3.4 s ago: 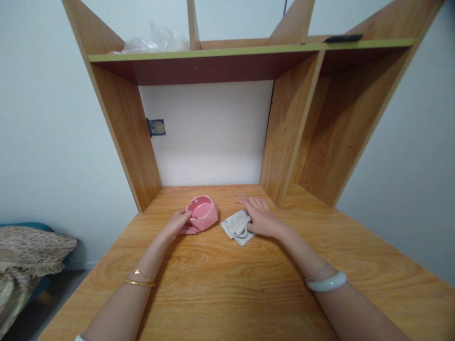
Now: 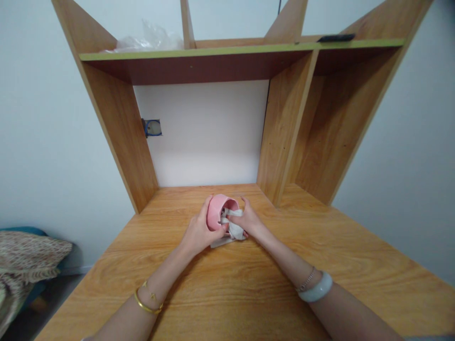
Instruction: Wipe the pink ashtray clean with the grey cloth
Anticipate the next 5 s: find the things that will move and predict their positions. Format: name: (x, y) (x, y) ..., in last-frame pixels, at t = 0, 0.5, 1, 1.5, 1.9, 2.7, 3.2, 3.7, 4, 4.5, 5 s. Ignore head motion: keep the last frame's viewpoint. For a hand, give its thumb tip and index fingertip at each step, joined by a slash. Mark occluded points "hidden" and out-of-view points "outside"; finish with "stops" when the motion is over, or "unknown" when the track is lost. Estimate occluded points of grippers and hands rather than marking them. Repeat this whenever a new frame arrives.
pink ashtray: (221, 212) (222, 218) (220, 217) (224, 222) (222, 225) (220, 209) (222, 210) (221, 209) (221, 212) (223, 219) (222, 222)
grey cloth: (235, 226) (235, 225) (231, 222) (236, 215) (233, 223) (233, 228) (236, 230) (234, 231) (235, 232) (238, 232) (236, 237)
left hand: (226, 227)/(211, 196) (230, 233)/(217, 200) (226, 228)/(214, 199) (221, 234)/(216, 199) (222, 237)/(218, 202) (225, 226)/(209, 196) (228, 227)/(212, 197) (227, 228)/(211, 197) (227, 230)/(212, 199) (230, 234)/(216, 204) (230, 236)/(217, 204)
right hand: (228, 216)/(240, 197) (233, 211)/(237, 188) (227, 224)/(236, 193) (233, 211)/(235, 187) (229, 216)/(231, 192) (231, 212)/(238, 193) (229, 213)/(240, 193) (233, 209)/(238, 194) (229, 214)/(240, 195) (234, 214)/(239, 191) (232, 216)/(235, 193)

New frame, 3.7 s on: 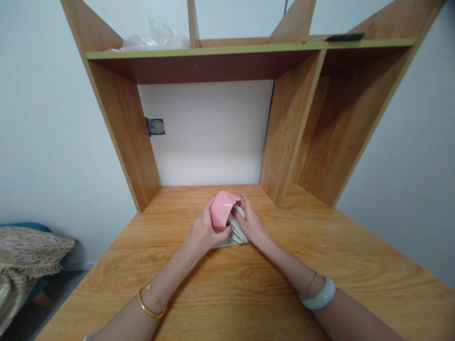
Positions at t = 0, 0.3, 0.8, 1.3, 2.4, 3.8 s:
pink ashtray: (224, 209) (224, 212) (226, 219) (225, 222) (224, 211) (226, 208)

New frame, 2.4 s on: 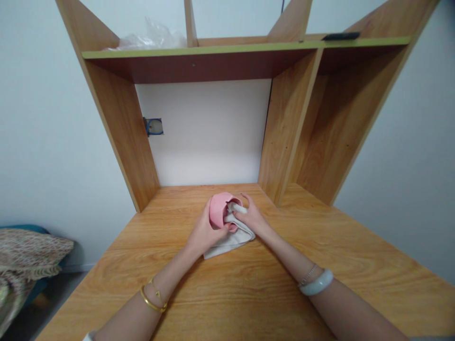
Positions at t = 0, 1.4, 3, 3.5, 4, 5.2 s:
pink ashtray: (223, 210) (226, 208) (225, 208) (225, 219) (226, 224) (218, 217)
grey cloth: (235, 237) (240, 236) (235, 240) (237, 246) (238, 250) (224, 260)
left hand: (230, 227)/(214, 197) (233, 229)/(210, 196) (231, 228)/(211, 197) (228, 234)/(217, 202) (221, 233)/(217, 205) (204, 208)/(205, 223)
right hand: (235, 213)/(241, 194) (240, 208)/(240, 190) (239, 211)/(240, 193) (234, 213)/(246, 190) (234, 214)/(240, 188) (235, 219)/(234, 222)

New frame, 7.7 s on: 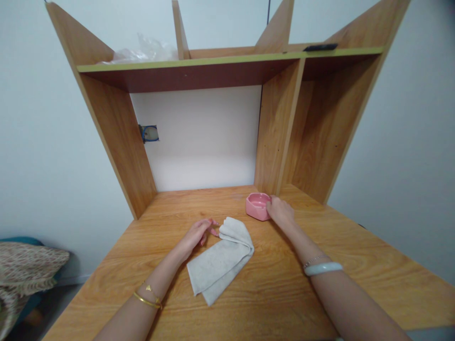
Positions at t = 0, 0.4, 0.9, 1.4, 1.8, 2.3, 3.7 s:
left hand: (212, 221)/(219, 225) (213, 221)/(219, 225) (213, 221)/(219, 225) (213, 222)/(219, 226) (213, 222)/(219, 226) (218, 239)/(214, 240) (212, 230)/(210, 237)
right hand: (270, 203)/(269, 202) (250, 202)/(248, 197) (225, 245)/(225, 230) (226, 239)/(226, 232) (225, 239)/(225, 232) (230, 219)/(231, 217) (237, 245)/(234, 232)

